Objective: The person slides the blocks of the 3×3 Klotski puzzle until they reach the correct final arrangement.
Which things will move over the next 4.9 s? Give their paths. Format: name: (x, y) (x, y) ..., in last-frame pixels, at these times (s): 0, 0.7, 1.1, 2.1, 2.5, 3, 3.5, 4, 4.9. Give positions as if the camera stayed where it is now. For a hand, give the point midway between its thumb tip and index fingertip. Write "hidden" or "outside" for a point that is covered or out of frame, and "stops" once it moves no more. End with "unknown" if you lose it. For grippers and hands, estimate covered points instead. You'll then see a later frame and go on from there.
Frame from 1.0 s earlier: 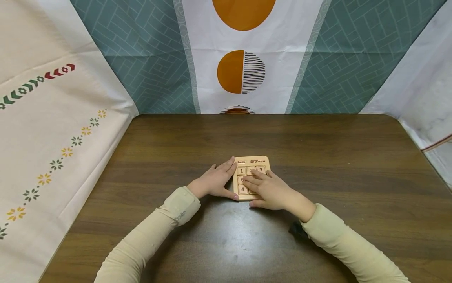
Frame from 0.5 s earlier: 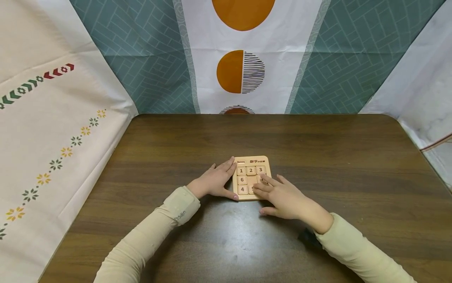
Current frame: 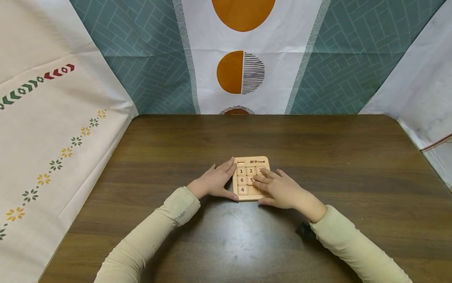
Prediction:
wooden number 4 tile: (243, 189) (243, 189) (243, 189) (243, 189) (243, 189) (243, 189) (243, 189) (242, 183) (242, 180)
wooden number 5 tile: (251, 180) (251, 180) (251, 180) (252, 179) (261, 180) hidden hidden hidden (262, 179)
wooden number 6 tile: (242, 180) (242, 180) (242, 180) (242, 180) (242, 180) (242, 180) (252, 180) stops
wooden number 7 tile: (262, 180) (262, 180) (261, 179) (263, 186) (264, 189) hidden hidden hidden hidden
right hand: (253, 193) (258, 201) (256, 196) (251, 192) (262, 192) (242, 194) (251, 195) (245, 196) (254, 200)

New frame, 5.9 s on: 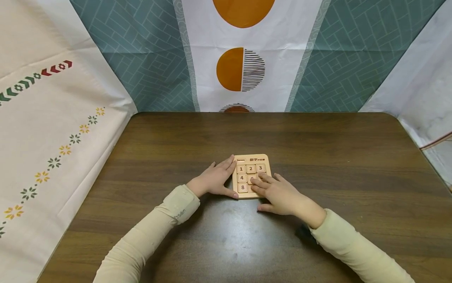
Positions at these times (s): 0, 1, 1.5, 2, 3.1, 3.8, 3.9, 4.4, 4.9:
right hand: (251, 199) (246, 192) unknown

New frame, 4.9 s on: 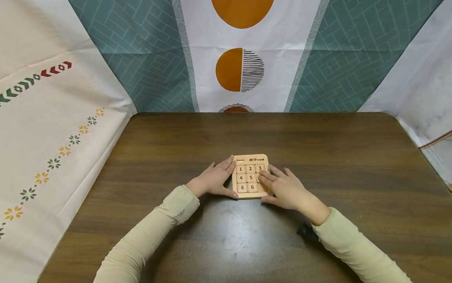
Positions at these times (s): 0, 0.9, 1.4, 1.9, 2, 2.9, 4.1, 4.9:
wooden number 5 tile: (251, 178) (251, 178) (252, 188) (253, 187) (253, 187) (253, 187) hidden hidden
wooden number 6 tile: (252, 187) (252, 187) (252, 187) (252, 187) (252, 187) (263, 176) hidden hidden
wooden number 7 tile: (261, 178) (261, 177) (261, 177) (260, 177) (259, 177) (252, 176) stops
wooden number 8 tile: (242, 187) (242, 187) (242, 187) (242, 187) (242, 187) (242, 187) (242, 187) (253, 185)
right hand: (257, 190) (252, 193) (253, 203) (259, 191) (256, 191) (260, 189) (252, 191) (249, 197)

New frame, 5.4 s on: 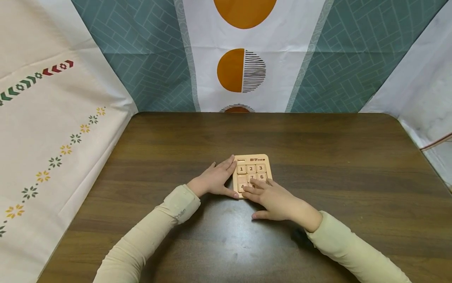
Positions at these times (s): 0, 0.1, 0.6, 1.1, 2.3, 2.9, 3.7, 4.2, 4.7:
wooden number 5 tile: hidden hidden hidden hidden (255, 189) (253, 188) (253, 188) (253, 188) (252, 178)
wooden number 7 tile: (251, 178) (251, 178) (251, 178) (243, 179) stops
wooden number 8 tile: (252, 185) (252, 185) (251, 183) (251, 183) (251, 183) (251, 183) (252, 177) (262, 177) (262, 178)

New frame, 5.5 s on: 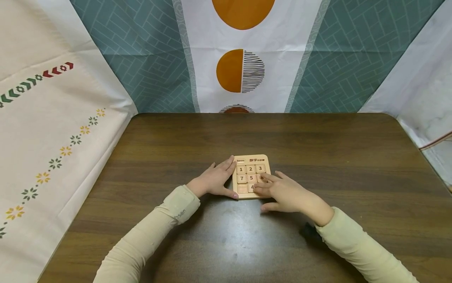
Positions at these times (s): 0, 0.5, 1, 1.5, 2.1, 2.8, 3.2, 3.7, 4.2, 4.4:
wooden number 4 tile: (252, 188) (252, 188) (252, 188) (252, 183) (251, 178) (251, 178) (251, 178) (251, 178) (251, 178) (260, 177)
wooden number 5 tile: (251, 178) (252, 178) (252, 178) (242, 179) stops
wooden number 7 tile: (242, 178) (242, 182) (242, 188) stops
wooden number 8 tile: (261, 178) (261, 178) (261, 178) (261, 178) (261, 178) (261, 178) (261, 178) (263, 187) stops
right hand: (254, 201) (243, 196) (250, 192) (244, 194) (252, 191) (263, 199) (255, 195) (264, 198) (251, 190) (259, 190)

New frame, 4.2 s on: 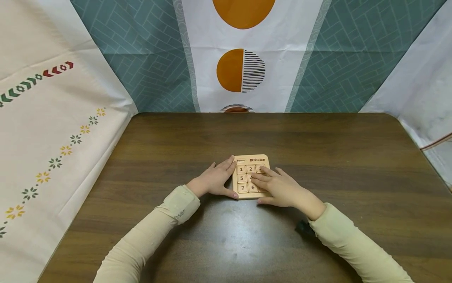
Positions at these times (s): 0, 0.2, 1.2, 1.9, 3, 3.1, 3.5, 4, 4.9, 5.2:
wooden number 4 tile: (251, 178) (260, 177) hidden (261, 178) (262, 185) (263, 187) (262, 188) (262, 188) hidden hidden
wooden number 6 tile: (253, 188) (253, 188) (251, 179) (251, 178) (251, 178) (251, 178) (252, 179) (261, 178) hidden hidden
wooden number 8 tile: (263, 187) (263, 187) hidden (253, 188) (253, 188) (253, 188) (253, 188) (253, 188) (252, 181) (252, 178)
right hand: (251, 190) (259, 190) (252, 195) (256, 203) (264, 197) (264, 198) (253, 190) (259, 194) (252, 194) (251, 192)

